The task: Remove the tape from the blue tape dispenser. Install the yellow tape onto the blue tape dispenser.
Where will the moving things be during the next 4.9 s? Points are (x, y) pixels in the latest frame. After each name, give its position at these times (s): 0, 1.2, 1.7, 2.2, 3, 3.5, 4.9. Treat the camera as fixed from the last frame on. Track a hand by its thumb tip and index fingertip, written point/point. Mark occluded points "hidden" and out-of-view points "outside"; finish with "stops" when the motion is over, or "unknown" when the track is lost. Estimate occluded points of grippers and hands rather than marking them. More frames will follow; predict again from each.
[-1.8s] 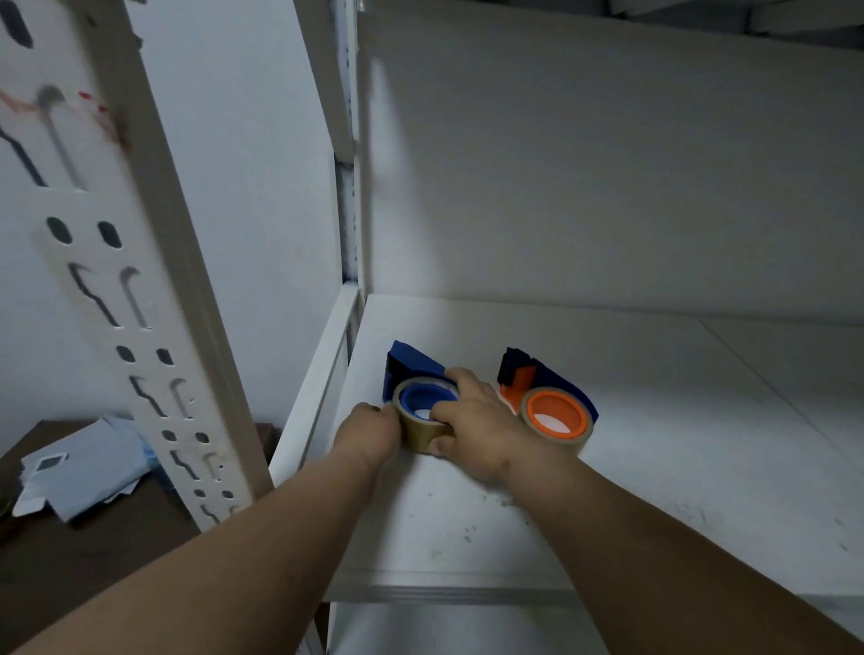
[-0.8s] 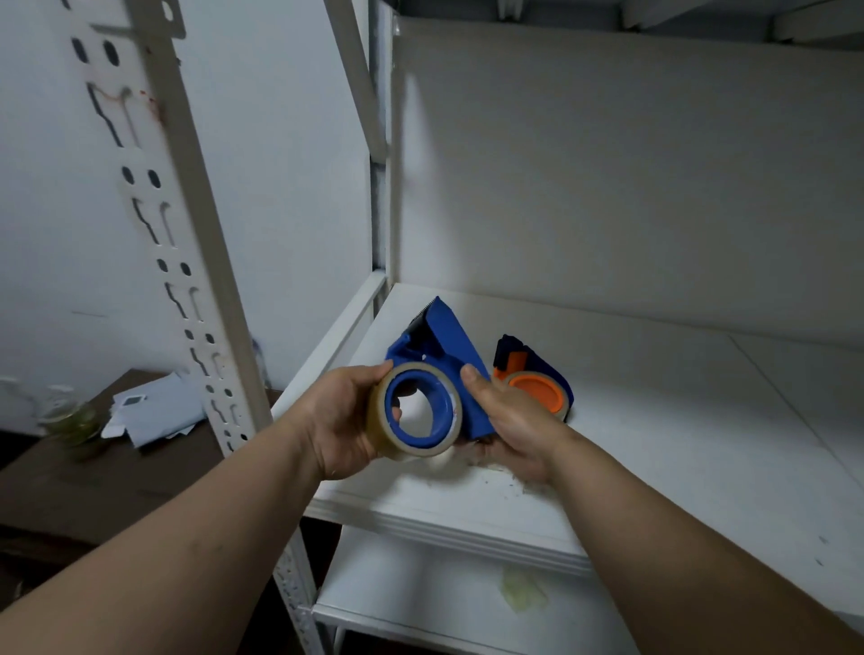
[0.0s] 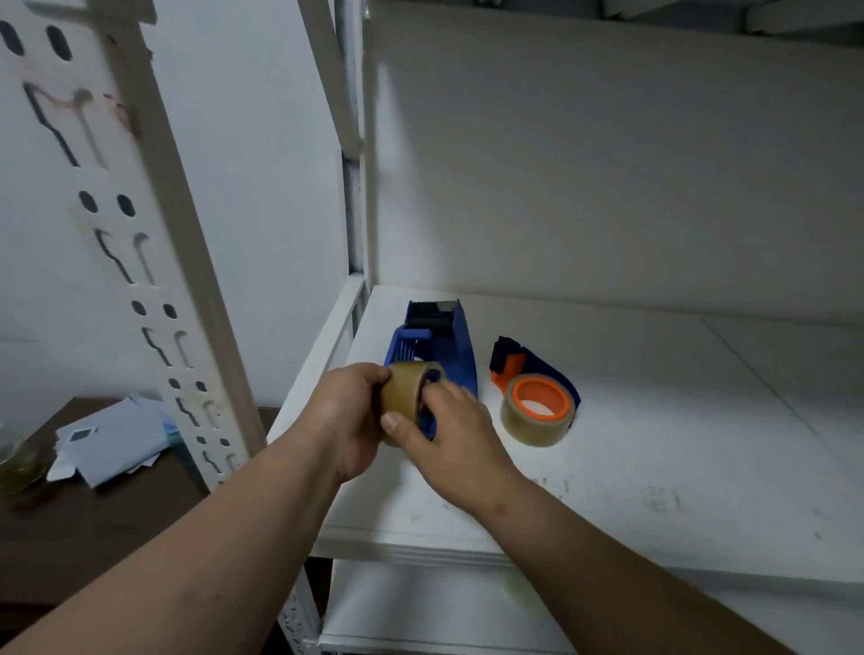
blue tape dispenser: (433, 355) (435, 292) (802, 376) outside outside outside (771, 409)
brown tape roll: (409, 394) (444, 387) (430, 378) stops
left hand: (387, 375)/(410, 380) (415, 328)/(429, 310) (766, 386)/(790, 391) outside outside outside (774, 384)/(778, 415)
right hand: (389, 412)/(408, 413) (467, 368)/(457, 351) (805, 434)/(783, 412) outside outside outside outside

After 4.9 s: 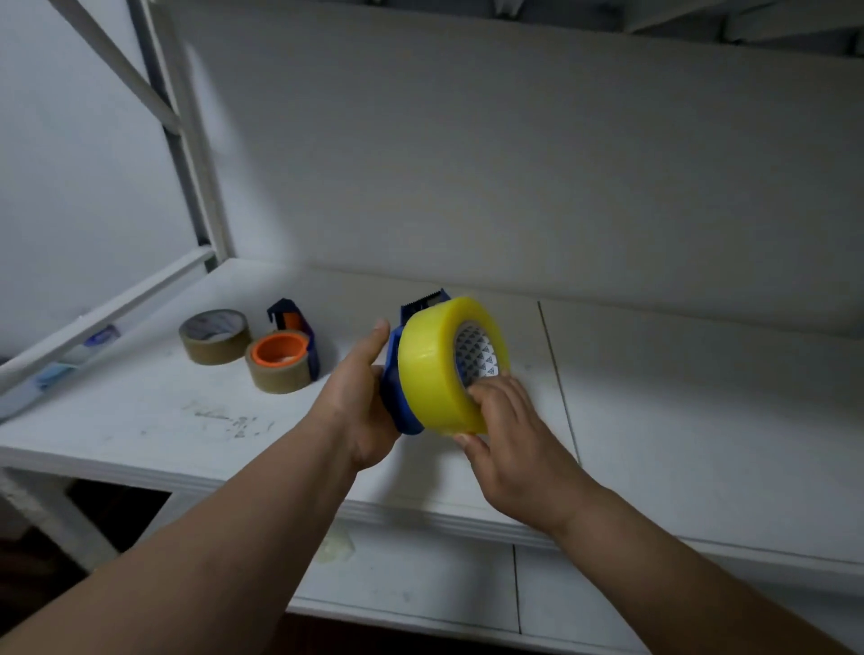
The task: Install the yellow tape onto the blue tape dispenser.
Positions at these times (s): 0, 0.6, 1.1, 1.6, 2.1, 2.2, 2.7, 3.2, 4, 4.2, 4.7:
blue tape dispenser: (404, 351) (193, 307) (154, 204) (108, 199) (47, 236) (35, 239) (57, 286) (69, 307) (64, 310) (55, 309) (50, 305)
yellow tape roll: (454, 365) (225, 327) (195, 280) (121, 271) (31, 303) (25, 309) (38, 359) (44, 377) (61, 376) (54, 376) (44, 376)
left hand: (389, 324)/(429, 361) (167, 281)/(226, 303) (122, 213)/(173, 242) (73, 234)/(126, 243) (12, 289)/(68, 288) (6, 292)/(48, 294) (31, 339)/(52, 341) (55, 342)/(53, 357) (51, 352)/(85, 316) (52, 357)/(76, 309) (41, 342)/(62, 308)
right hand: (456, 427)/(460, 391) (217, 392)/(225, 356) (206, 336)/(199, 309) (154, 332)/(145, 305) outside/(47, 310) outside/(39, 297) (79, 294)/(106, 329) (78, 315)/(64, 324) (97, 305)/(100, 323) (103, 310)/(97, 325) (108, 309)/(92, 323)

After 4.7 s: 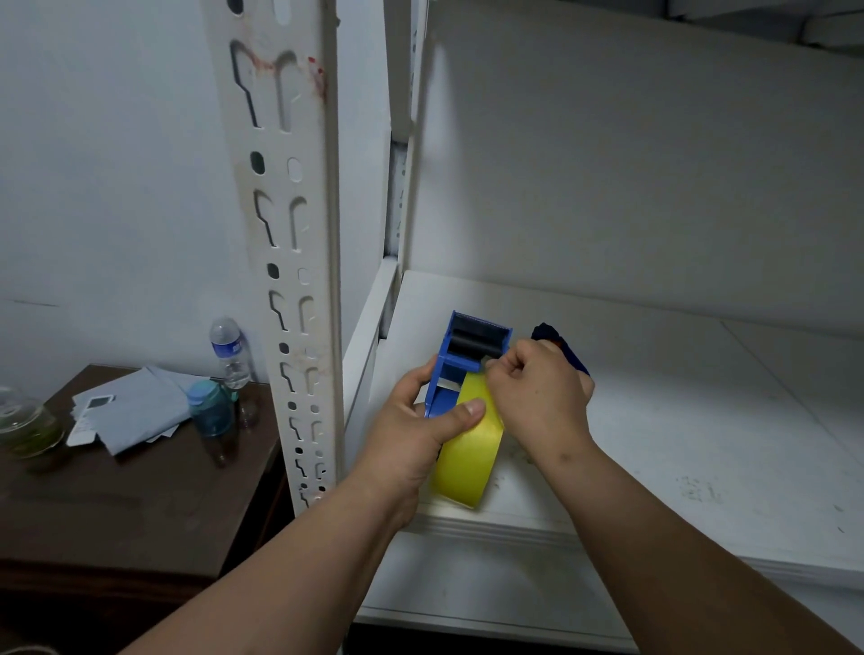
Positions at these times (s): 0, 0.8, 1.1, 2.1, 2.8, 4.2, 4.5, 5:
blue tape dispenser: (463, 359) (462, 360) (460, 359) (463, 355) (463, 355) (479, 354) (477, 355) (487, 357)
yellow tape roll: (470, 439) (466, 439) (462, 440) (463, 435) (468, 434) (473, 420) (468, 421) (474, 425)
left hand: (483, 404)/(458, 359) (478, 408)/(459, 366) (475, 415)/(458, 366) (482, 404)/(461, 362) (478, 391)/(460, 372) (488, 387)/(477, 362) (484, 368)/(471, 374) (490, 397)/(480, 366)
right hand: (498, 360)/(506, 379) (487, 356)/(509, 381) (493, 357)/(504, 374) (489, 348)/(507, 363) (493, 345)/(512, 362) (505, 317)/(520, 333) (503, 307)/(519, 324) (514, 301)/(526, 316)

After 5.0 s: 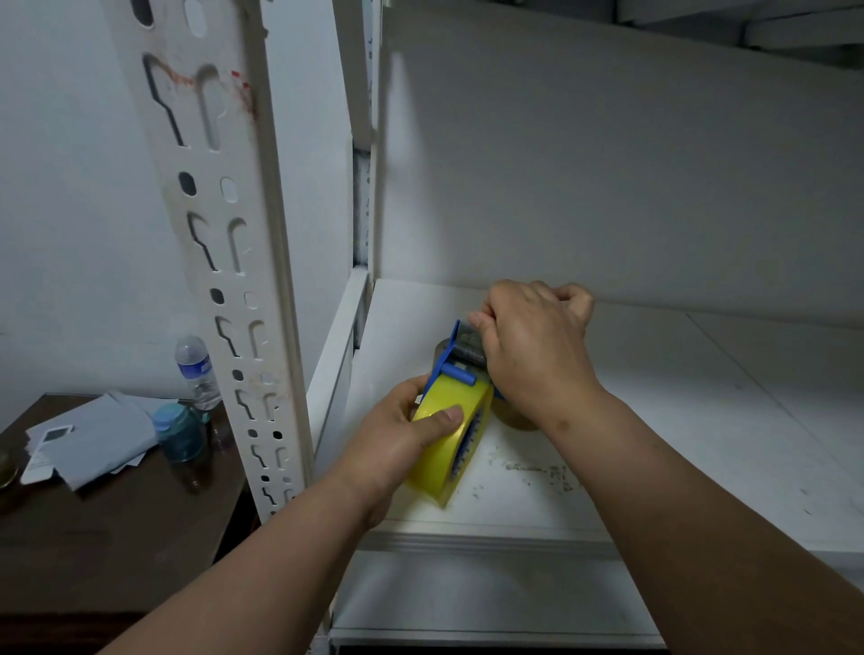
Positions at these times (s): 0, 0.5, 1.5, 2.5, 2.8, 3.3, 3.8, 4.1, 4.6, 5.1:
blue tape dispenser: (458, 367) (467, 369) (479, 372) (464, 377) (460, 376) (456, 379) (450, 379) (455, 380) (458, 373) (464, 372)
left hand: (463, 408)/(452, 376) (463, 384)/(462, 383) (463, 403)/(459, 394) (447, 413)/(439, 402) (442, 419)/(436, 403) (443, 418)/(436, 402) (436, 421)/(434, 404) (440, 416)/(437, 399) (423, 387)/(436, 389) (434, 384)/(443, 388)
right hand: (481, 309)/(493, 324) (490, 296)/(504, 314) (521, 245)/(532, 269) (523, 267)/(531, 289) (489, 321)/(499, 344) (477, 352)/(489, 370) (479, 353)/(459, 361) (489, 315)/(444, 351) (501, 343)/(462, 368) (515, 348)/(466, 379)

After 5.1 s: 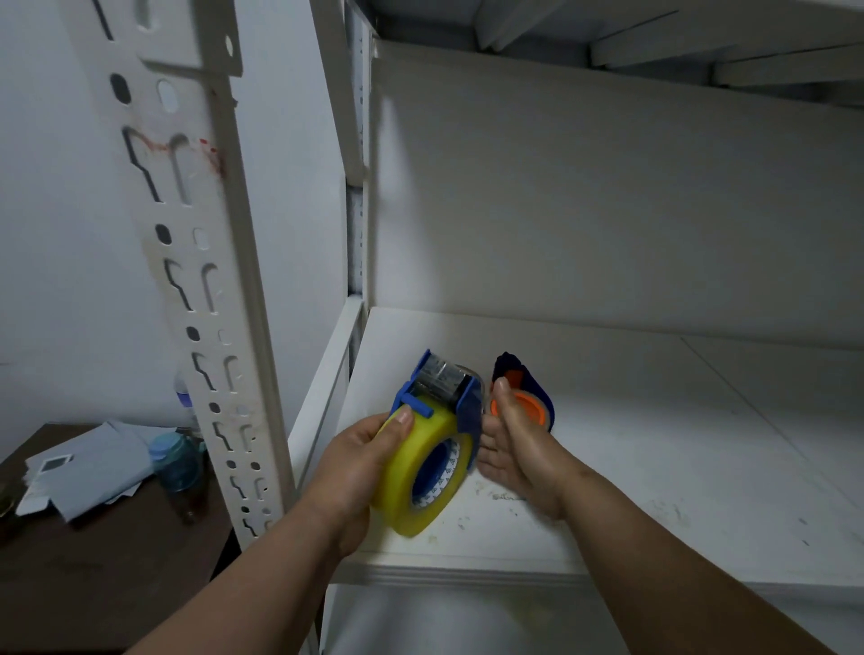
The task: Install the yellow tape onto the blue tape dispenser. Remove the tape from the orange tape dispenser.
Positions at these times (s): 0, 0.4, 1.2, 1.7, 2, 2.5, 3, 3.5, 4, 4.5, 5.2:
blue tape dispenser: (441, 401) (447, 408) (520, 411) (456, 398) (407, 419) (422, 391) (433, 373) (419, 369) stops
orange and navy tape dispenser: (522, 392) (522, 392) (522, 392) (522, 392) (522, 392) (522, 392) (591, 356) (554, 342) (539, 373) (639, 380) (684, 364)
brown tape roll: (531, 412) (531, 412) (531, 412) (531, 412) (531, 412) (539, 399) (547, 387) (523, 386) (589, 357) (595, 401) (602, 427)
yellow tape roll: (423, 469) (440, 479) (502, 467) (444, 453) (399, 479) (416, 432) (433, 414) (406, 403) stops
left hand: (413, 413)/(425, 416) (410, 403)/(432, 421) (505, 424)/(518, 425) (425, 403)/(419, 419) (378, 434)/(347, 426) (389, 422)/(369, 399) (448, 376)/(431, 367) (491, 381)/(511, 385) (458, 361)/(480, 379) (494, 378)/(504, 387) (545, 363)/(547, 374)
right hand: (495, 375)/(451, 406) (456, 408)/(448, 403) (526, 447)/(545, 412) (460, 434)/(480, 390) (409, 457)/(432, 413) (489, 398)/(489, 384) (526, 402)/(524, 384) (516, 406)/(511, 387) (571, 381)/(575, 370) (597, 432)/(579, 413) (615, 391)/(601, 370)

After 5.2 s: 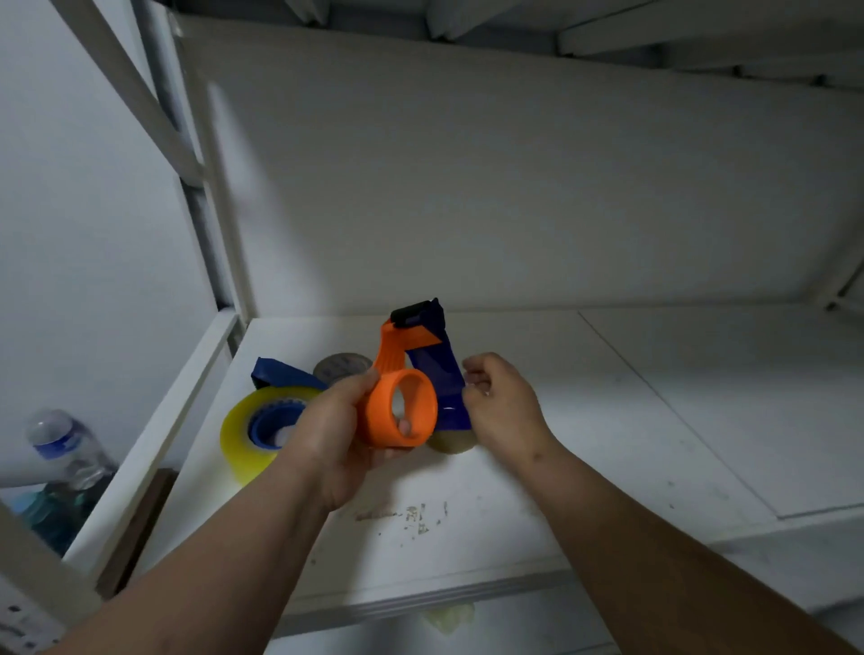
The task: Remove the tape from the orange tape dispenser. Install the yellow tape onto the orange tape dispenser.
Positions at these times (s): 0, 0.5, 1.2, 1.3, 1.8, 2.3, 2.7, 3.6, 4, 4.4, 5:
orange and navy tape dispenser: (414, 377) (643, 415) outside outside outside outside outside outside outside outside (843, 347)
yellow tape roll: hidden outside outside outside outside outside outside outside (847, 337) (767, 350) (740, 375)
left hand: (382, 369)/(394, 378) (565, 387)/(582, 400) outside outside outside outside outside/(855, 344) (857, 338)/(859, 333) (770, 337)/(770, 332) (714, 338)/(721, 342) (697, 361)/(674, 363)
right hand: (471, 386)/(460, 364) (634, 420)/(618, 412) outside outside outside outside outside outside outside/(842, 333) (779, 358)/(763, 349) (761, 395)/(729, 365)

